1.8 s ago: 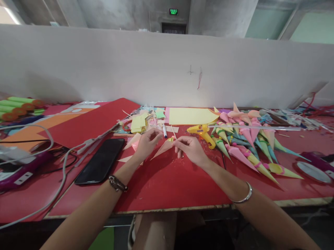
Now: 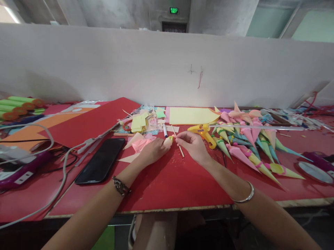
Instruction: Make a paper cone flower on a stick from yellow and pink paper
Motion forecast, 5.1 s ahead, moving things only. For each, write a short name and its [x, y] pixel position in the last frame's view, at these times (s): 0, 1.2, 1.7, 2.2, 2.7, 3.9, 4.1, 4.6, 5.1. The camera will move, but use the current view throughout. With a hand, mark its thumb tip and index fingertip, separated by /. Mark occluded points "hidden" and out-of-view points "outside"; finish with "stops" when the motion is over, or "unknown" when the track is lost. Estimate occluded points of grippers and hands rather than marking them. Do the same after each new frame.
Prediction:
left hand: [169, 146]/[163, 150] [173, 144]/[169, 145] [172, 144]/[168, 144] [174, 145]/[171, 145] [168, 133]/[176, 135] [178, 142]/[171, 153] [178, 142]/[171, 150] [178, 142]/[177, 148] [178, 141]/[179, 144]
right hand: [176, 139]/[176, 139] [176, 140]/[175, 138] [176, 140]/[175, 140] [176, 141]/[176, 141] [179, 139]/[176, 137] [179, 139]/[171, 135] [180, 140]/[170, 135] [180, 140]/[176, 135] [180, 142]/[179, 143]

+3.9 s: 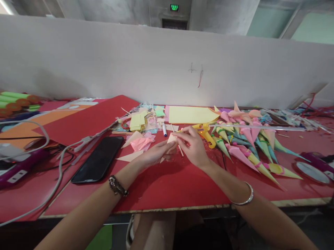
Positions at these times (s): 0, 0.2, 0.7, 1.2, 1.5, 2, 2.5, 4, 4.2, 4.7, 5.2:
peach paper cone with yellow center: [171, 141] [171, 141] [171, 140] [172, 140] [171, 139] [171, 137] [171, 137] [156, 133] [158, 136] [162, 139] [163, 139]
pink tissue paper piece: [140, 143] [140, 143] [140, 143] [140, 143] [140, 143] [140, 143] [140, 143] [161, 140] [163, 144] [165, 149] [166, 149]
left hand: [178, 142]/[171, 152] [178, 141]/[170, 150] [178, 141]/[176, 147] [177, 141]/[179, 143] [176, 140]/[177, 146] [173, 137]/[178, 136] [174, 140]/[178, 138] [162, 142]/[157, 138] [167, 147]/[164, 142] [171, 151]/[168, 150] [172, 152]/[167, 151]
right hand: [179, 139]/[171, 134] [179, 139]/[170, 134] [180, 139]/[176, 134] [179, 141]/[178, 142] [180, 140]/[176, 140] [176, 140]/[174, 138] [176, 139]/[175, 139] [176, 141]/[173, 142] [174, 142]/[171, 139] [173, 145]/[172, 145] [173, 145]/[170, 143]

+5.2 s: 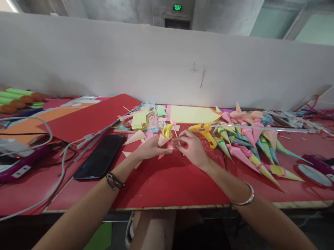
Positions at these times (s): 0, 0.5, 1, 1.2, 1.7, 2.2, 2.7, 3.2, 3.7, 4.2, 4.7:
peach paper cone with yellow center: [164, 138] [166, 139] [160, 134] [163, 136] [164, 135] [167, 136] [169, 141] stops
left hand: [173, 151]/[168, 150] [173, 153]/[170, 151] [170, 143]/[166, 141] [170, 146]/[166, 139] [169, 134]/[173, 144] [175, 140]/[172, 149] [180, 148]/[176, 149] [182, 151]/[178, 153] [182, 153]/[176, 154] [180, 150]/[178, 150] [180, 151]/[176, 150]
right hand: [174, 144]/[171, 142] [174, 144]/[172, 146] [180, 137]/[179, 133] [177, 139]/[173, 139] [178, 138]/[175, 138] [183, 134]/[177, 133] [181, 136]/[178, 134] [182, 136]/[177, 134] [178, 139]/[176, 137] [177, 140]/[175, 139] [177, 139]/[176, 141]

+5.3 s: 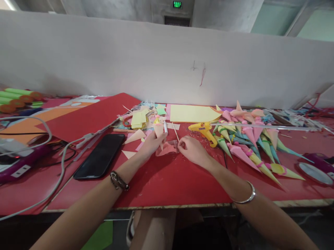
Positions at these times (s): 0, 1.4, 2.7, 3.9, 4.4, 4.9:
peach paper cone with yellow center: [159, 131] [167, 134] [164, 133] [170, 139] [173, 141] [173, 141]
left hand: [168, 133]/[164, 141] [172, 140]/[169, 144] [175, 140]/[170, 138] [176, 148]/[177, 151] [179, 151]/[178, 151] [181, 149]/[178, 151]
right hand: [180, 146]/[179, 149] [175, 148]/[172, 149] [179, 136]/[176, 135] [180, 135]/[178, 134] [180, 135]/[176, 135] [179, 136]/[174, 134]

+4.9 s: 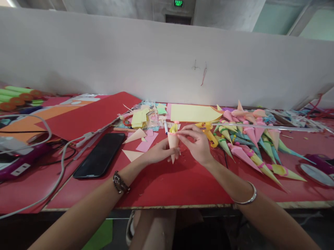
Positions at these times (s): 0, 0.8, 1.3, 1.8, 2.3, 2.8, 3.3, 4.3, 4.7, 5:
peach paper cone with yellow center: [173, 141] [173, 142] [173, 142] [166, 134] [163, 131] [167, 135] [168, 137] [171, 139] [172, 142] [173, 142]
left hand: [182, 149]/[179, 151] [182, 150]/[178, 152] [181, 151]/[179, 153] [174, 139]/[171, 146] [171, 136]/[167, 144] [174, 140]/[171, 149] [175, 143]/[174, 146] [179, 143]/[177, 150] [181, 147]/[178, 153] [182, 148]/[179, 153]
right hand: [180, 135]/[175, 134] [180, 135]/[177, 136] [180, 136]/[177, 138] [182, 135]/[178, 135] [177, 149]/[174, 150] [178, 145]/[176, 146] [179, 136]/[176, 136] [183, 132]/[180, 130] [181, 136]/[177, 135] [179, 136]/[177, 132]

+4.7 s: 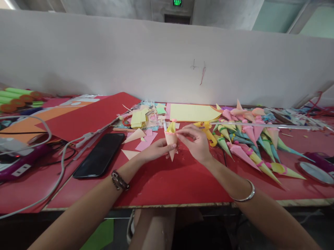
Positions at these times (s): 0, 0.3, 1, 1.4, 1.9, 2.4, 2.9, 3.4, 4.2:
peach paper cone with yellow center: [171, 141] [171, 142] [170, 143] [169, 143] [162, 131] [164, 133] [167, 135] [166, 135] [163, 134]
left hand: [180, 146]/[177, 152] [180, 147]/[177, 153] [177, 150]/[178, 152] [177, 150]/[175, 152] [170, 135]/[166, 142] [171, 136]/[166, 145] [173, 138]/[172, 145] [175, 138]/[173, 145] [174, 139]/[170, 139]
right hand: [179, 135]/[176, 135] [178, 135]/[176, 132] [177, 137]/[173, 138] [177, 137]/[173, 138] [180, 138]/[177, 137] [175, 150]/[171, 147] [174, 148]/[172, 148] [180, 133]/[177, 136] [178, 134]/[176, 138]

